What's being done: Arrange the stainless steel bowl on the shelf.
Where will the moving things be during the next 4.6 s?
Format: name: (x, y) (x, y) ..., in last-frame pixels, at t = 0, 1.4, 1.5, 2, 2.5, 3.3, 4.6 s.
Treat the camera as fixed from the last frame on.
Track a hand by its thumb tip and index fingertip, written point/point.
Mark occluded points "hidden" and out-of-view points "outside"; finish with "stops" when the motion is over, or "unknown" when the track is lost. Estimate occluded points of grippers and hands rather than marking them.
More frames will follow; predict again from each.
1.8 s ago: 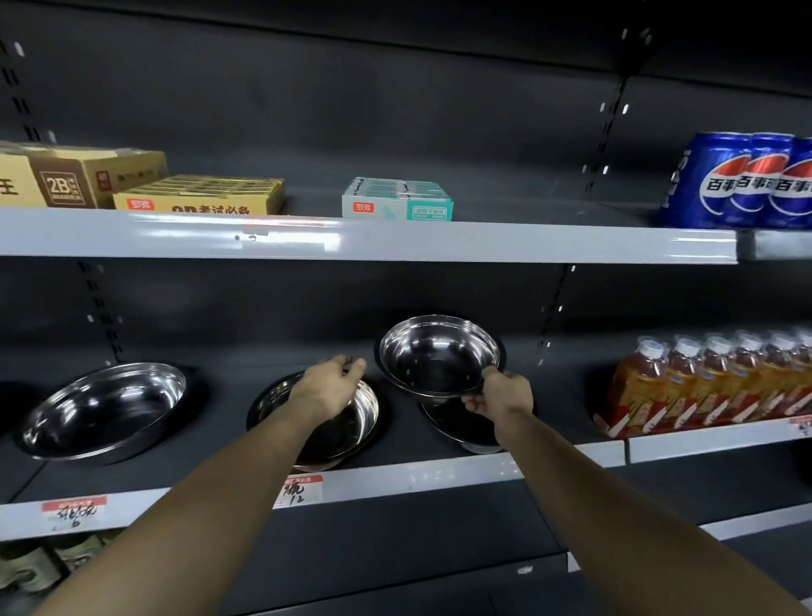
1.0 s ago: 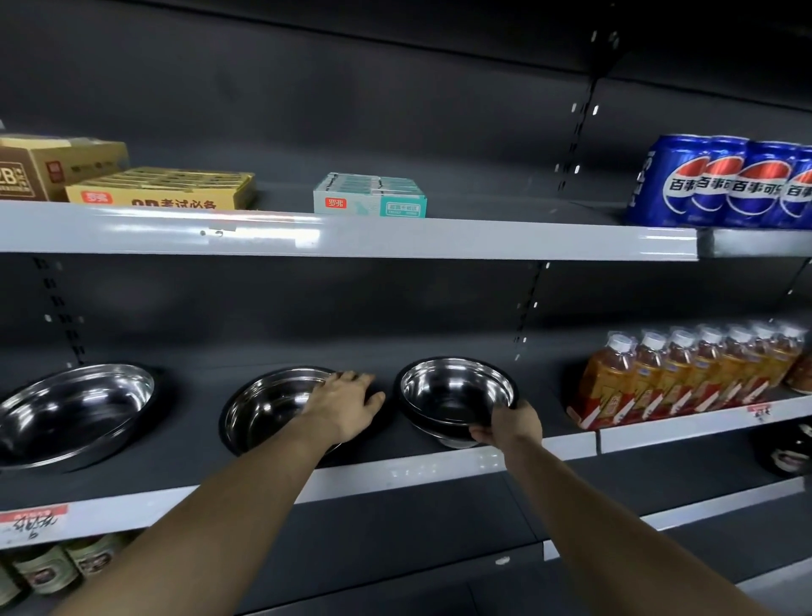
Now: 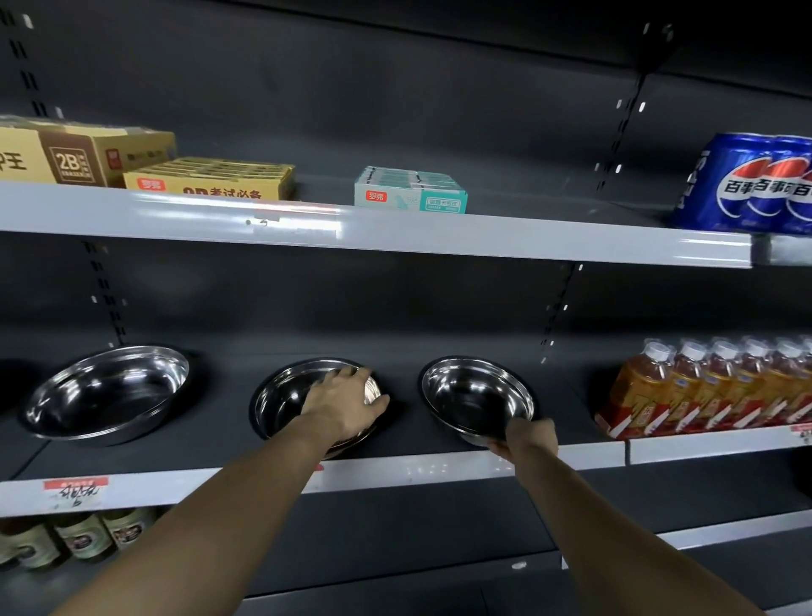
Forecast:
stainless steel bowl: (477, 399) (328, 396) (329, 398) (326, 402) (294, 404) (283, 405) (276, 407)
left hand: (387, 395)/(369, 365) (240, 394)/(228, 397) (236, 398)/(226, 399) (228, 414)/(221, 413) (182, 431)/(179, 432) (175, 448)/(166, 442) outside/(4, 388)
right hand: (520, 436)/(525, 425) (366, 423)/(363, 403) (364, 417)/(368, 406) (354, 425)/(374, 417) (312, 440)/(331, 423) (320, 423)/(346, 415) (117, 430)/(135, 427)

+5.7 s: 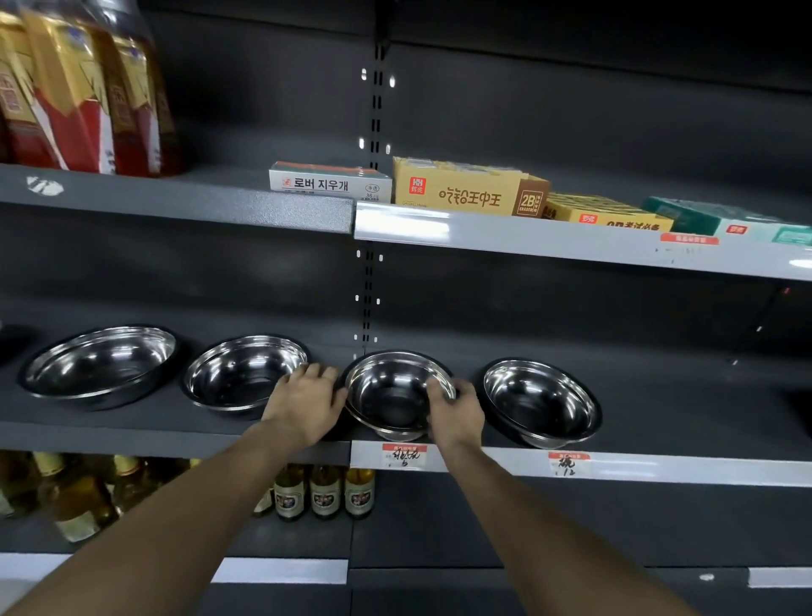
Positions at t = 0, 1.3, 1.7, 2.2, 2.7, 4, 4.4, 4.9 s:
stainless steel bowl: (246, 373) (255, 372) (259, 383) stops
stainless steel bowl: (100, 365) (100, 365) (100, 365) (100, 365) (100, 365) (107, 364) (90, 374) (70, 373)
left hand: (344, 386)/(335, 370) (183, 360)/(189, 351) (189, 376)/(197, 366) (181, 380)/(188, 365) (172, 387)/(178, 368) outside/(7, 354) outside/(10, 358) outside
right hand: (432, 378)/(445, 378) (271, 394)/(284, 392) (275, 401)/(296, 388) (271, 400)/(285, 393) (294, 380)/(324, 386) (98, 392)/(136, 374) (87, 401)/(109, 387) (50, 341)/(83, 350)

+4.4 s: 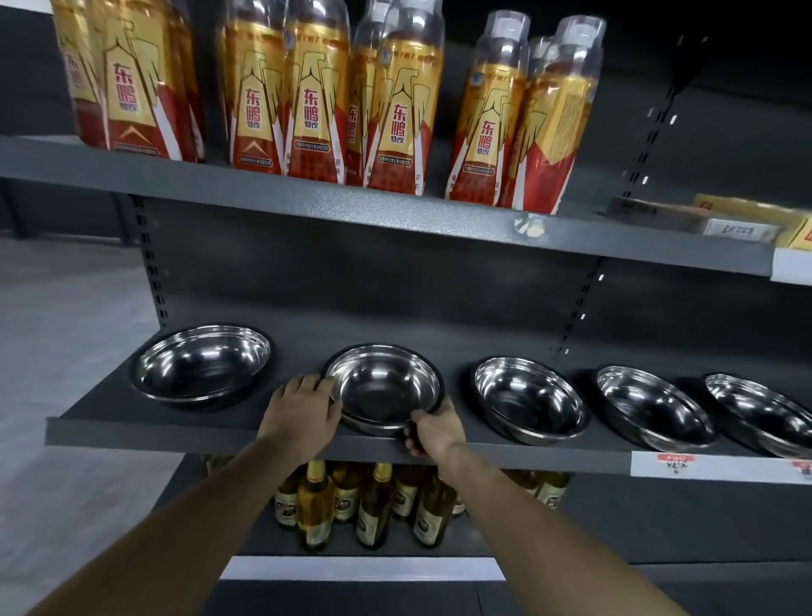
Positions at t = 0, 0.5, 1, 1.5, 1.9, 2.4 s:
left hand: (339, 396)/(333, 373) (293, 386)/(282, 364) (177, 386)/(164, 356) (148, 391)/(138, 361) (171, 396)/(163, 368) (192, 412)/(186, 380)
right hand: (416, 416)/(421, 402) (387, 359)/(396, 367) (256, 369)/(269, 369) (232, 380)/(257, 363) (246, 392)/(259, 376) (255, 394)/(289, 378)

